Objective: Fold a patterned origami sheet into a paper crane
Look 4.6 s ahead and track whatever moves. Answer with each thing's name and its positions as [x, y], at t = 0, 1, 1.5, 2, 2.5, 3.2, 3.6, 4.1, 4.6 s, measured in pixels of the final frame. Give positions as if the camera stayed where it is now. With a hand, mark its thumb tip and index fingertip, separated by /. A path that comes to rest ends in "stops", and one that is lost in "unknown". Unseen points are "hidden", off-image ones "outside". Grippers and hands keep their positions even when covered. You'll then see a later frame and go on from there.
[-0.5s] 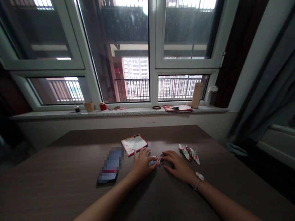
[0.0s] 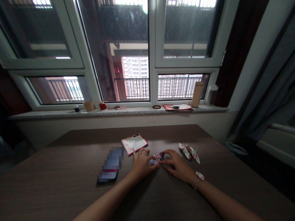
right hand: [165, 166]/[159, 163] [167, 158]/[164, 155] [167, 156]/[164, 154] [168, 158]/[165, 152] [168, 155]/[165, 153] [165, 155]/[166, 156] [165, 156]/[167, 158] [162, 164]/[166, 157] [165, 162]/[167, 158]

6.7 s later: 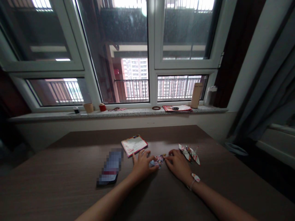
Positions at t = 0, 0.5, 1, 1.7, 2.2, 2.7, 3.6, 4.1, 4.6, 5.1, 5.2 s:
right hand: [166, 159]/[164, 159] [168, 156]/[166, 155] [169, 157]/[166, 152] [168, 157]/[168, 158] [169, 157]/[170, 158] [165, 162]/[168, 156] [164, 164]/[165, 157] [169, 157]/[167, 158] [170, 157]/[168, 157] [165, 160]/[161, 153] [165, 159]/[160, 155]

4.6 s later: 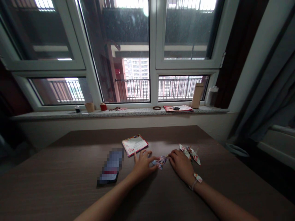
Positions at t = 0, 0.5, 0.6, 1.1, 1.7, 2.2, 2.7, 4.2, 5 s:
blue and pink patterned origami paper: [160, 162] [159, 162] [159, 161] [160, 157] [161, 153] [160, 157] [161, 158] [159, 162] [158, 162]
left hand: [158, 167]/[159, 159] [157, 166]/[157, 156] [156, 166]/[157, 156] [155, 162]/[154, 149] [157, 163]/[159, 156] [159, 161]/[158, 154] [157, 160]/[158, 156] [158, 167]/[157, 159] [159, 170]/[157, 160]
right hand: [170, 157]/[169, 157] [166, 159]/[162, 153] [165, 159]/[161, 155] [166, 156]/[166, 159] [164, 159]/[163, 160] [164, 160]/[159, 157] [166, 158]/[163, 156] [166, 164]/[159, 163] [163, 167]/[160, 162]

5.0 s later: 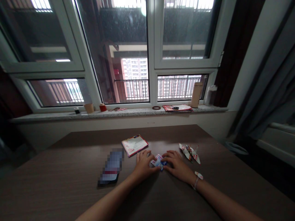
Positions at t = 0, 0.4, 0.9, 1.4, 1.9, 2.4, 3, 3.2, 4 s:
left hand: [159, 169]/[157, 160] [160, 167]/[159, 158] [160, 166]/[158, 157] [161, 167]/[160, 157] [162, 167]/[159, 155] stops
right hand: [163, 167]/[160, 162] [163, 167]/[161, 160] [164, 162]/[161, 160] [164, 163]/[160, 160] [164, 163]/[160, 157] [165, 164]/[159, 155] [165, 163]/[168, 163] [165, 163]/[169, 164] [165, 163]/[159, 161]

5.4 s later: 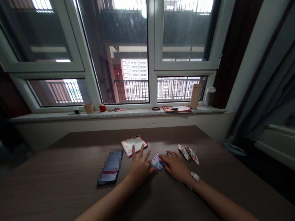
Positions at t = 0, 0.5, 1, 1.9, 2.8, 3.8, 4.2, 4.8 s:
left hand: [158, 169]/[155, 161] [156, 166]/[155, 158] [157, 166]/[157, 156] [156, 171]/[156, 163] [154, 162]/[153, 162] [157, 163]/[158, 157] [157, 167]/[156, 163] [155, 165]/[153, 167]

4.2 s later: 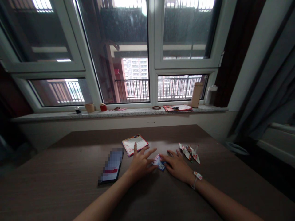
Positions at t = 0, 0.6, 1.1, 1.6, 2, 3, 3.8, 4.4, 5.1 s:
left hand: [158, 166]/[157, 162] [155, 164]/[153, 166] [158, 163]/[158, 156] [158, 163]/[158, 156] [158, 163]/[158, 156] [157, 163]/[157, 156] [158, 165]/[159, 159] stops
right hand: [165, 165]/[159, 157] [165, 165]/[159, 158] [166, 165]/[159, 159] [164, 165]/[159, 154] [164, 165]/[159, 155] [164, 163]/[168, 161] [166, 161]/[164, 160] [166, 159]/[162, 157] [164, 159]/[163, 159]

